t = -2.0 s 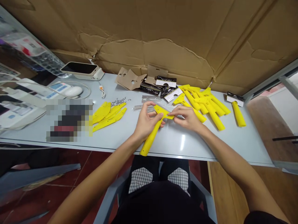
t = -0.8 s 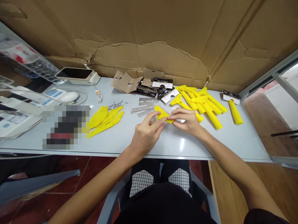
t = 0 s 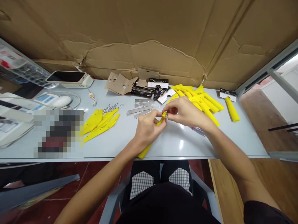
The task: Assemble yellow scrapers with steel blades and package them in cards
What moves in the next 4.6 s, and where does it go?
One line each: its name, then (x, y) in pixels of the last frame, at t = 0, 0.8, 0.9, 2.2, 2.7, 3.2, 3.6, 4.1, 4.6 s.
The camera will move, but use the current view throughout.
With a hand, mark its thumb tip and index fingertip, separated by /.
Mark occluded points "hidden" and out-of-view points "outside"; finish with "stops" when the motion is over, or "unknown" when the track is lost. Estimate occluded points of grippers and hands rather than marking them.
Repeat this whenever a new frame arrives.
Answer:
screwdriver with purple and red handle: (198, 130) (198, 130) (198, 130) (198, 130) (198, 130) (195, 129) (195, 124) (182, 117) (179, 115)
left hand: (164, 120)/(163, 118) (166, 116)/(159, 116) (166, 117)/(160, 116) (170, 124)/(163, 120) (168, 120)/(162, 118) (166, 117)/(161, 114) stops
right hand: (170, 115)/(164, 117) (162, 112)/(161, 113) (162, 112)/(159, 113) (161, 118)/(169, 120) (160, 114)/(173, 114) (198, 130)/(198, 126) (197, 126)/(196, 126) (185, 119)/(182, 118) (184, 116)/(180, 115)

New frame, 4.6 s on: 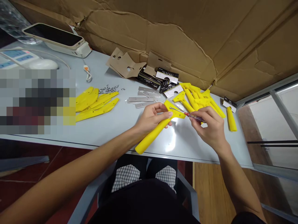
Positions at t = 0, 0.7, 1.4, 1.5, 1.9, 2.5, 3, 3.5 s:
screwdriver with purple and red handle: (189, 115) (187, 104) (187, 102) (185, 101) (187, 99) (187, 100) (187, 100) (187, 97)
right hand: (192, 118)/(190, 116) (190, 106)/(182, 107) (182, 100)/(194, 103) (183, 103)/(187, 97) (184, 97)/(187, 91) (186, 101)/(183, 86) (185, 102)/(181, 88) (186, 99)/(182, 93)

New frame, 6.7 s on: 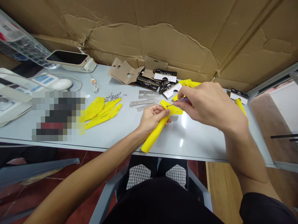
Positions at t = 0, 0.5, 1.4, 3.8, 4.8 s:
yellow scraper: (159, 127) (159, 130) (159, 123) (179, 120) (178, 121)
screwdriver with purple and red handle: (180, 101) (183, 111) (196, 126) hidden hidden
left hand: (173, 111)/(164, 112) (175, 114)/(167, 114) (166, 106)/(156, 100) (126, 84)/(131, 87) (124, 114)/(125, 114)
right hand: (178, 101)/(183, 101) (182, 113)/(183, 115) (190, 125)/(189, 125) (175, 119)/(174, 122) (174, 121)/(172, 122)

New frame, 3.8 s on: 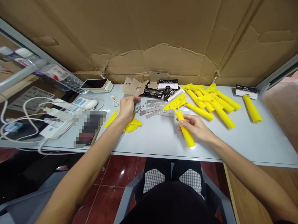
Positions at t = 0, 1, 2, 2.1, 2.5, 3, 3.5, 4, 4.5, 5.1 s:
bunch of flat yellow cover plates: (125, 123) (121, 121) (119, 119) stops
left hand: (135, 97)/(140, 98) (135, 121)/(136, 122) (143, 106)/(143, 108) (143, 106)/(143, 108) (142, 104)/(144, 106) (144, 104)/(144, 106) (162, 111)/(163, 113) (164, 113)/(163, 114) (166, 111)/(166, 113) (166, 112)/(163, 109)
right hand: (178, 121)/(178, 124) (178, 123)/(176, 125) (177, 125)/(177, 127) (178, 125)/(178, 128) (178, 125)/(177, 127) (179, 123)/(181, 119) (182, 122)/(180, 116) (181, 122)/(179, 118) stops

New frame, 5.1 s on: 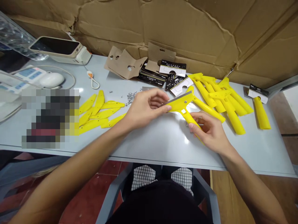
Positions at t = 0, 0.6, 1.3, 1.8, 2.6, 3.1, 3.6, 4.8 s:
yellow scraper: (190, 119) (190, 120) (190, 125) (192, 125) (193, 126) (193, 125) (194, 127) (196, 123)
left hand: (172, 108)/(168, 104) (172, 111)/(168, 104) (169, 109)/(170, 101) (145, 91)/(145, 91) (136, 96)/(136, 100) (126, 89)/(130, 89) (142, 89)/(144, 87) (150, 86)/(153, 86)
right hand: (188, 124)/(186, 117) (186, 125)/(185, 118) (185, 127)/(185, 121) (189, 125)/(187, 120) (190, 126)/(187, 121) (191, 124)/(188, 120) (191, 125)/(190, 114) (192, 124)/(186, 104)

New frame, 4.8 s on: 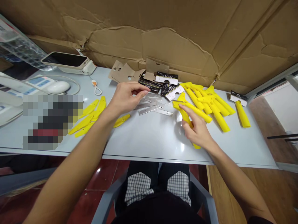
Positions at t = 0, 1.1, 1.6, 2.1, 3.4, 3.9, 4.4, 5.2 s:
yellow scraper: (187, 122) (181, 136) (180, 136) (180, 137) stops
screwdriver with purple and red handle: hidden (200, 127) (200, 127) (200, 127) (200, 127) (206, 133) (194, 107) (155, 100)
left hand: (148, 92)/(150, 92) (171, 116)/(170, 117) (173, 120)/(169, 111) (174, 117)/(170, 109) (174, 102)/(174, 99) (208, 126)/(209, 134) (192, 108)/(199, 109) (161, 103)/(156, 94)
right hand: (184, 123)/(178, 106) (175, 127)/(168, 116) (173, 126)/(168, 118) (173, 125)/(169, 118) (174, 124)/(170, 118) unknown

